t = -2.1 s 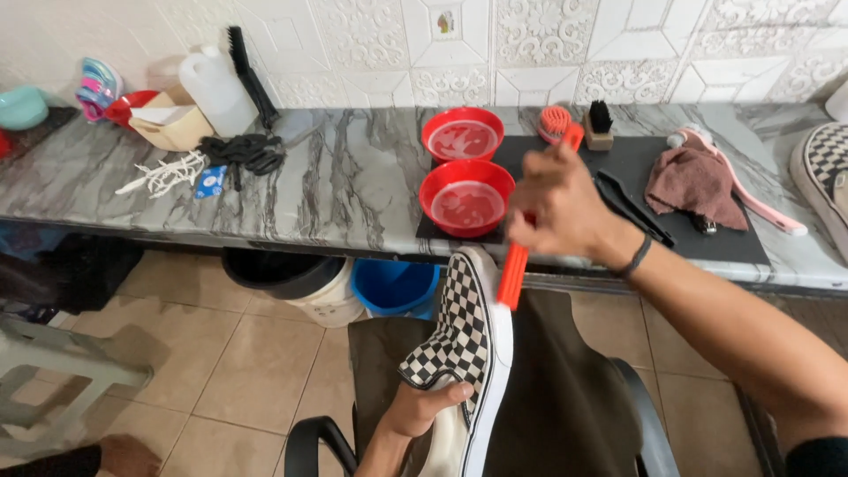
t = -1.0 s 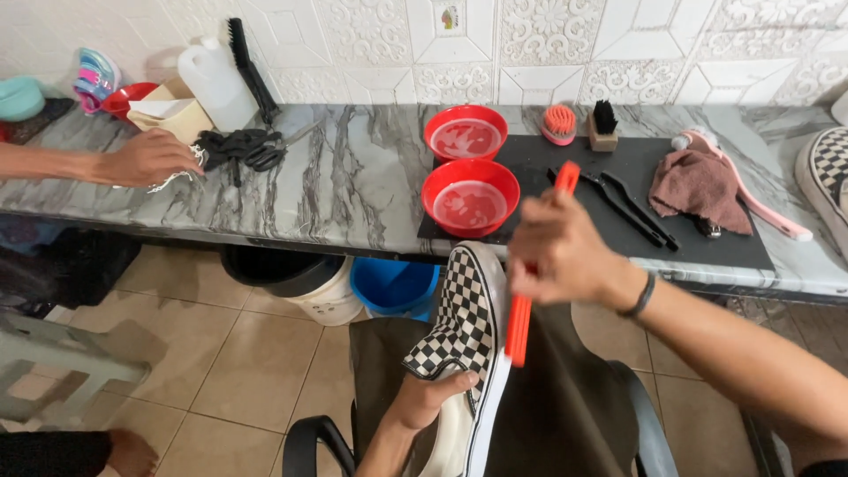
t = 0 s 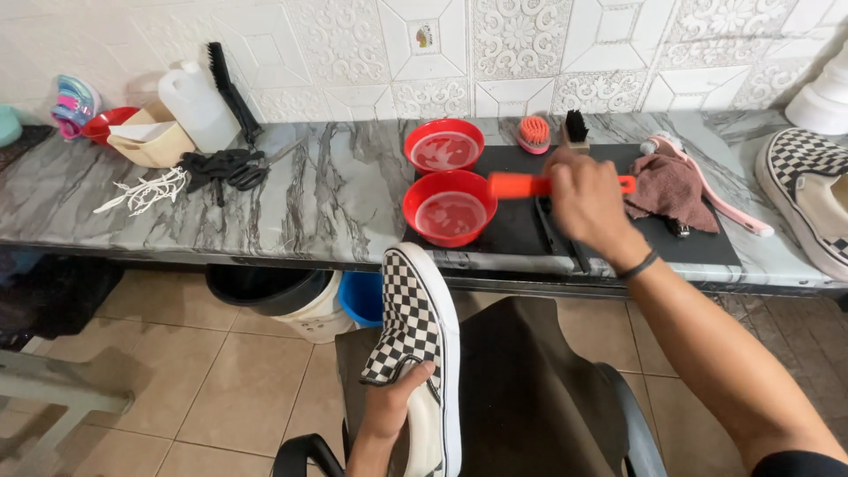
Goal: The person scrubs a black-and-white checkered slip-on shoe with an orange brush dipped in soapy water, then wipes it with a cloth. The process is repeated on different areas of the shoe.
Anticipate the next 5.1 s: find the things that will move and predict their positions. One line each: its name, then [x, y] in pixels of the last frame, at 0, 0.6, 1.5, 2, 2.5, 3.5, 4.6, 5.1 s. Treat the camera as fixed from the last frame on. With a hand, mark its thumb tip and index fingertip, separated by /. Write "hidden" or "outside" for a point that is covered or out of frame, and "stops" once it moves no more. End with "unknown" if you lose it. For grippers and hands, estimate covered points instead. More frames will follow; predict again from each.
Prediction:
black-and-white checkered slip-on shoe: [416, 358] [409, 356] [443, 339] [459, 352] [427, 356] [388, 361] hidden hidden
orange long-handled brush: [559, 186] [514, 201] [514, 201] [514, 201] [514, 201] [514, 201] [480, 102] [454, 115]
dusty pink cloth: [670, 189] [660, 190] [497, 265] [498, 253] [716, 147] [678, 169] stops
left hand: [428, 365]/[421, 338] [417, 361]/[405, 346] [486, 356]/[491, 340] [495, 377]/[492, 370] [434, 354]/[423, 326] [409, 353]/[384, 328] unknown
right hand: [560, 172]/[556, 183] [635, 161]/[654, 138] [489, 269]/[498, 246] [487, 242]/[493, 231] [757, 138]/[779, 138] [569, 220]/[566, 212] [504, 129]/[515, 134] [468, 137]/[482, 141]

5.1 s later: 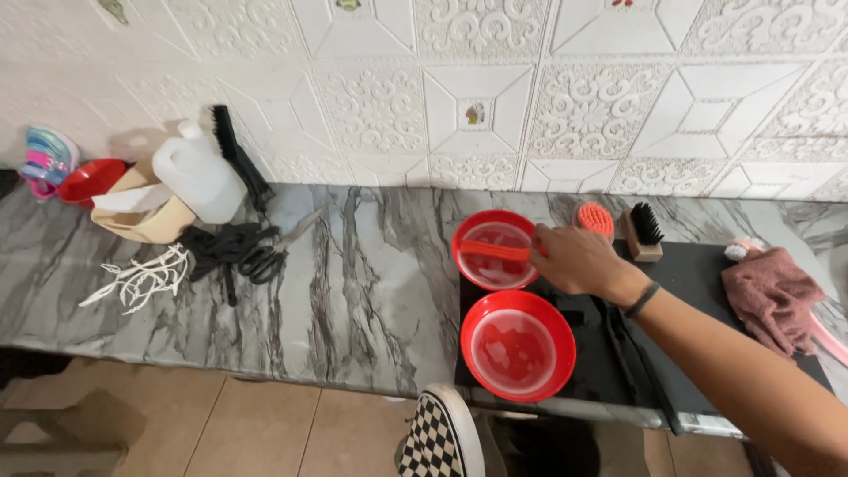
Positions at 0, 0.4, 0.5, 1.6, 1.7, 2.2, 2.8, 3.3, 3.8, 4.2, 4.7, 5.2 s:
black-and-white checkered slip-on shoe: hidden hidden [431, 465] outside outside outside outside outside outside outside outside outside
orange long-handled brush: [530, 257] [570, 371] [575, 381] outside outside outside outside outside outside outside outside outside
right hand: [529, 251]/[540, 247] [546, 341]/[570, 331] [556, 346]/[572, 341] outside outside outside outside outside outside outside outside outside

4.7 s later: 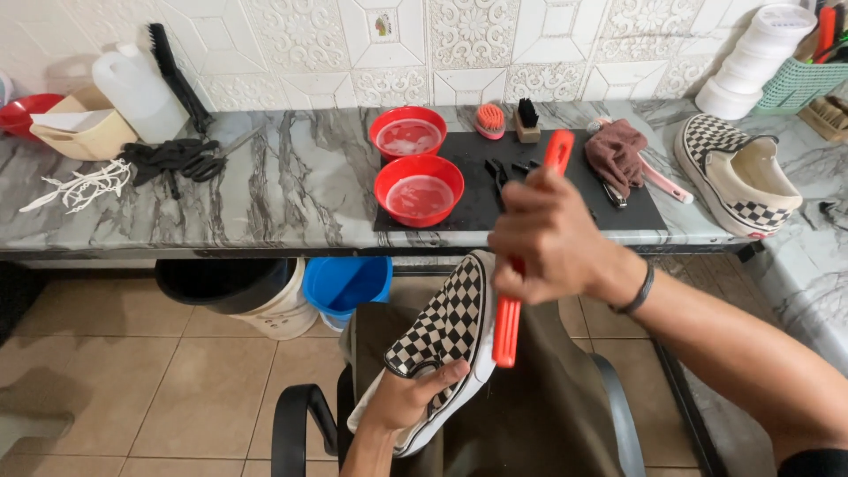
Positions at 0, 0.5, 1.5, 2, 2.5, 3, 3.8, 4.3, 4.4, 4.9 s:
orange long-handled brush: [525, 249] [542, 205] [540, 196] [509, 266] [526, 216] [535, 227] [512, 266] [535, 212] [519, 261] [544, 194]
left hand: [465, 364]/[463, 326] [463, 360]/[459, 324] [469, 353]/[465, 319] [459, 346]/[456, 313] [463, 356]/[465, 321] stops
right hand: [499, 250]/[529, 253] [515, 217]/[547, 222] [508, 216]/[539, 221] [489, 264]/[517, 266] [505, 228]/[531, 233] [511, 230]/[540, 235] [494, 255]/[521, 259] [508, 232]/[529, 238] [498, 252]/[523, 258] [513, 219]/[535, 224]

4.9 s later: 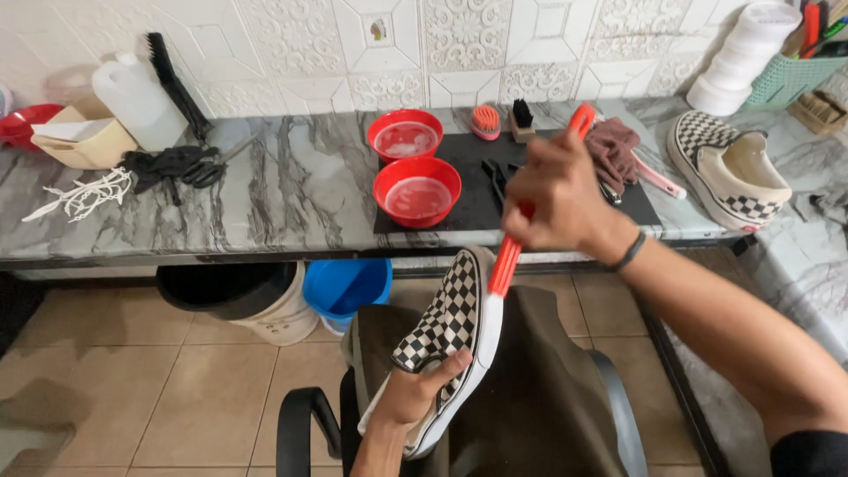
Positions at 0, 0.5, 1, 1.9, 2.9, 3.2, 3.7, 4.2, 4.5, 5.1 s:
black-and-white checkered slip-on shoe: [445, 348] [438, 354] [439, 352] [435, 355] [423, 342] [412, 342] [405, 332] [416, 350] [375, 341] [409, 344]
orange long-handled brush: [537, 200] [512, 250] [513, 263] [507, 274] [510, 194] [492, 201] stops
dusty pink cloth: [613, 151] [613, 151] [613, 151] [613, 151] [613, 151] [613, 151] [660, 77] [465, 278] [437, 327] [453, 286]
left hand: [466, 360]/[464, 328] [464, 356]/[461, 331] [458, 358]/[460, 324] [458, 354]/[458, 321] [438, 350]/[428, 336] [427, 354]/[400, 345] [420, 337]/[395, 325] [446, 363]/[428, 323] [413, 353]/[392, 316] [428, 352]/[420, 320]
right hand: [508, 225]/[529, 229] [494, 243]/[520, 250] [490, 260]/[519, 264] [482, 280]/[506, 281] [508, 191]/[508, 180] [564, 160]/[572, 148] [696, 70]/[696, 79] [486, 265]/[465, 239] [447, 356]/[467, 355] [463, 303]/[476, 294]

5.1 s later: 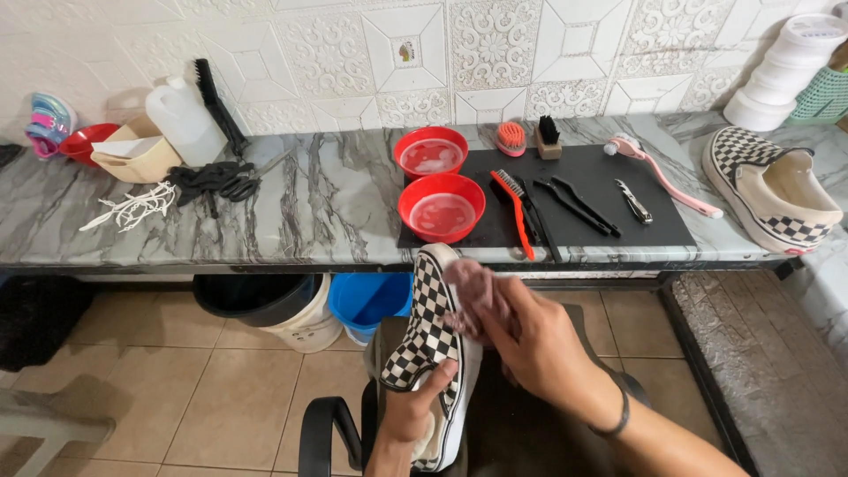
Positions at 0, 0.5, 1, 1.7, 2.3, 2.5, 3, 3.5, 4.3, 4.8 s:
black-and-white checkered slip-on shoe: [432, 355] [436, 355] [440, 355] [426, 341] [437, 339] [436, 343] [425, 339] [431, 341] stops
dusty pink cloth: [477, 299] [623, 331] [669, 312] [646, 189] stops
left hand: [451, 364]/[443, 331] [444, 380]/[435, 329] [449, 383]/[439, 330] [453, 347]/[426, 310] [467, 360]/[442, 314] [440, 345]/[420, 303] [427, 337]/[415, 300] [440, 341]/[418, 302] [431, 333]/[414, 302] [424, 337]/[411, 305]
right hand: [486, 316]/[500, 307] [632, 316]/[636, 320] [685, 292]/[692, 300] [659, 255]/[650, 247] [599, 341]/[595, 343] [601, 341]/[596, 338] stops

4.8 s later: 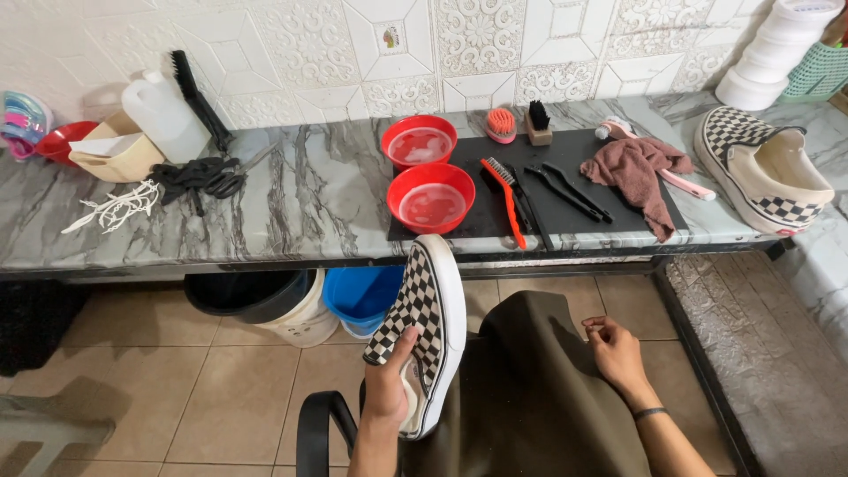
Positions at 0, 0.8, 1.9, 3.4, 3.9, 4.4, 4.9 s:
black-and-white checkered slip-on shoe: [421, 335] [413, 335] [412, 333] [402, 325] [429, 329] [405, 329] [407, 343]
orange long-handled brush: [507, 200] [507, 200] [480, 123] [492, 206] [574, 296] [585, 330] [590, 330]
left hand: [413, 331]/[399, 299] [409, 330]/[398, 299] [418, 332]/[406, 318] [426, 335]/[408, 303] [395, 337]/[415, 293] [328, 323]/[392, 287] [427, 334]/[412, 304]
right hand: [596, 334]/[584, 328] [591, 331]/[581, 328] [486, 135]/[488, 130] [495, 220]/[497, 213] [573, 303]/[568, 301] [591, 336]/[583, 337] [592, 334]/[584, 333]

